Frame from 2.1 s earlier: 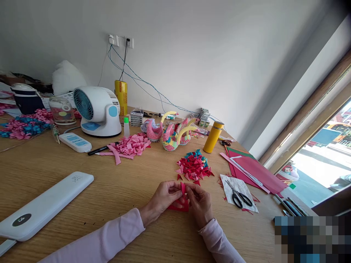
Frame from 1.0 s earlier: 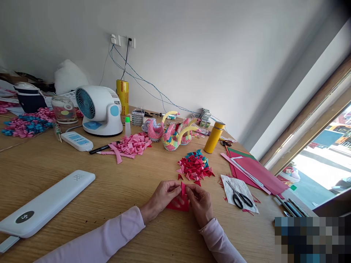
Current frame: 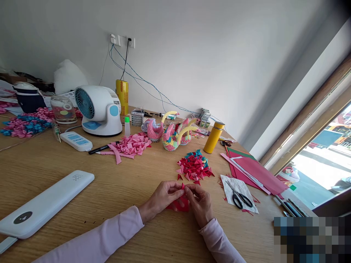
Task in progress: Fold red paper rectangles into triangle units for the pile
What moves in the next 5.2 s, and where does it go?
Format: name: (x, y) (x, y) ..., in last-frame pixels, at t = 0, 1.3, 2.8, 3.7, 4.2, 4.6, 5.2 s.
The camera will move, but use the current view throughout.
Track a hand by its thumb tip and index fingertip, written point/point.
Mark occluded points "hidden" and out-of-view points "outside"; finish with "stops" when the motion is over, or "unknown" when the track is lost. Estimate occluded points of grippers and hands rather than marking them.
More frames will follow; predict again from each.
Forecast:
left hand: (187, 191)/(187, 192) (187, 189)/(187, 195) (183, 191)/(183, 193) (171, 187)/(182, 185) (178, 188)/(181, 188) (179, 189)/(180, 190) (179, 194)/(184, 194)
right hand: (185, 188)/(182, 190) (187, 188)/(187, 192) (186, 190)/(184, 194) (184, 186)/(180, 188) (184, 191)/(180, 193) (186, 196)/(179, 194) (188, 200)/(180, 197)

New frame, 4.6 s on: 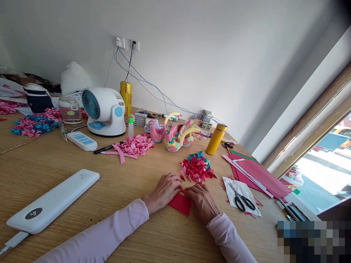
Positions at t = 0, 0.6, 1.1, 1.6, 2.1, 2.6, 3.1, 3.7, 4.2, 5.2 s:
red paper rectangle: (180, 203) (180, 203) (180, 203) (180, 203) (180, 203) (178, 201) (177, 199) (178, 199) (181, 188) (185, 186)
left hand: (181, 189)/(183, 191) (181, 194)/(186, 195) (181, 196)/(187, 194) (180, 196)/(185, 191) (177, 195)/(183, 189) (168, 192)/(177, 191) (168, 190)/(177, 192) (170, 199)/(180, 198) (181, 187)/(178, 191) (181, 183)/(180, 193)
right hand: (189, 197)/(181, 195) (190, 200)/(182, 198) (188, 200)/(183, 198) (186, 198)/(181, 194) (190, 192)/(185, 187) (179, 208)/(180, 195) (181, 204)/(180, 198) (184, 199)/(182, 201) (190, 188)/(188, 193) (191, 188)/(191, 191)

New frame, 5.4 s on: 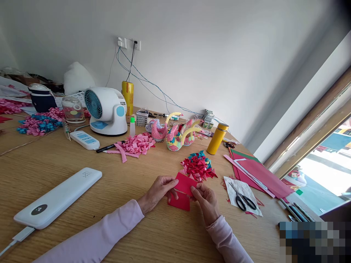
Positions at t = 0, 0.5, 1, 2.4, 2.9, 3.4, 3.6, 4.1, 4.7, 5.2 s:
red paper rectangle: (185, 185) (182, 187) (182, 185) (184, 176) (188, 182) (183, 181) (180, 178) (179, 178) (182, 182) (190, 199)
black-handled scissors: (241, 198) (241, 198) (239, 197) (208, 191) (202, 187) (202, 189) (199, 199) (194, 205) (197, 196) (203, 182)
left hand: (181, 180)/(179, 190) (179, 178)/(179, 185) (178, 178)/(177, 184) (179, 189)/(188, 180) (181, 189)/(189, 176) (187, 183)/(188, 183) (186, 180)/(186, 180) (185, 180)/(184, 181) (186, 183)/(187, 182) (194, 202)/(196, 200)
right hand: (191, 187)/(192, 191) (186, 190)/(186, 198) (244, 196)/(243, 194) (204, 190)/(204, 186) (195, 189)/(199, 183) (198, 188)/(197, 184) (200, 196)/(191, 197) (193, 205)/(187, 209) (189, 196)/(193, 188) (195, 193)/(196, 178)

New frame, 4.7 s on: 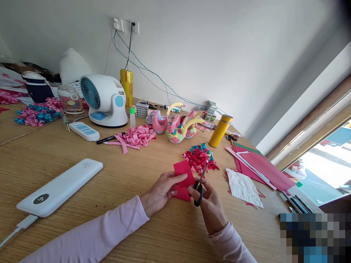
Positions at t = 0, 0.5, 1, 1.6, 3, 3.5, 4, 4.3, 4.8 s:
red paper rectangle: (184, 174) (192, 191) (187, 176) (193, 180) (221, 185) (206, 184) (188, 182) (190, 188) (192, 181)
black-handled scissors: (200, 188) (206, 175) (208, 187) (205, 195) (236, 203) (248, 192) (243, 194) stops
left hand: (188, 175)/(189, 173) (196, 194)/(198, 192) (191, 174)/(192, 173) (196, 177)/(199, 180) (227, 184)/(219, 182) (213, 181)/(208, 179) (194, 181)/(194, 182) (198, 190)/(195, 193) (189, 179)/(190, 187)
right hand: (191, 188)/(195, 180) (197, 185)/(199, 171) (204, 184)/(199, 183) (200, 191)/(194, 197) (227, 195)/(227, 206) (247, 192)/(250, 194) (239, 185)/(239, 187) (193, 183)/(192, 187) (197, 181)/(197, 183)

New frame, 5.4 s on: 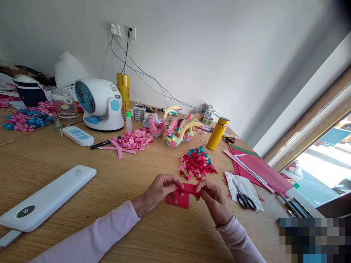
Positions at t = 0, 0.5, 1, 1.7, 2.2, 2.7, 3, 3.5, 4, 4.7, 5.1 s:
left hand: (184, 186)/(184, 189) (185, 184)/(185, 192) (187, 189)/(186, 200) (188, 188)/(190, 200) (187, 184)/(185, 186) (188, 188)/(186, 190) (192, 194)/(192, 195) (190, 194)/(191, 199) (190, 193)/(192, 200) (187, 190)/(182, 186) (184, 184)/(179, 189)
right hand: (197, 188)/(197, 193) (195, 192)/(193, 199) (196, 188)/(193, 187) (194, 189)/(191, 182) (193, 187)/(194, 188) (189, 188)/(189, 187) (192, 185)/(190, 191) (196, 182)/(195, 186) (194, 183)/(193, 188) (198, 183)/(198, 183) (197, 186)/(198, 186)

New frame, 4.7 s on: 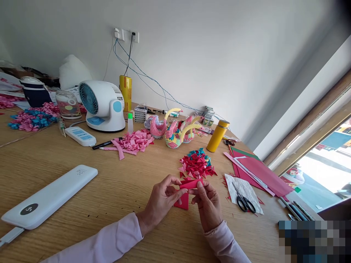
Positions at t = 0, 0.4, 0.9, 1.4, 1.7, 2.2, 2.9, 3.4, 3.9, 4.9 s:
red paper rectangle: (191, 185) (190, 185) (189, 186) (192, 190) (192, 191) (191, 190) (189, 189) (186, 187) (185, 191) (184, 191)
left hand: (187, 190)/(181, 187) (183, 185)/(178, 190) (184, 185)/(182, 177) (186, 189)/(189, 196) (190, 195)/(189, 198) (189, 196)/(189, 204) (191, 197)/(190, 205) (189, 194)/(188, 202) (191, 195)/(188, 204) (191, 194)/(192, 199)
right hand: (198, 184)/(197, 185) (197, 187)/(198, 188) (196, 188)/(197, 191) (191, 192)/(190, 194) (190, 191)/(189, 194) (188, 194)/(191, 187) (188, 193)/(189, 194) (212, 178)/(207, 176) (191, 188)/(191, 196) (190, 191)/(191, 197)

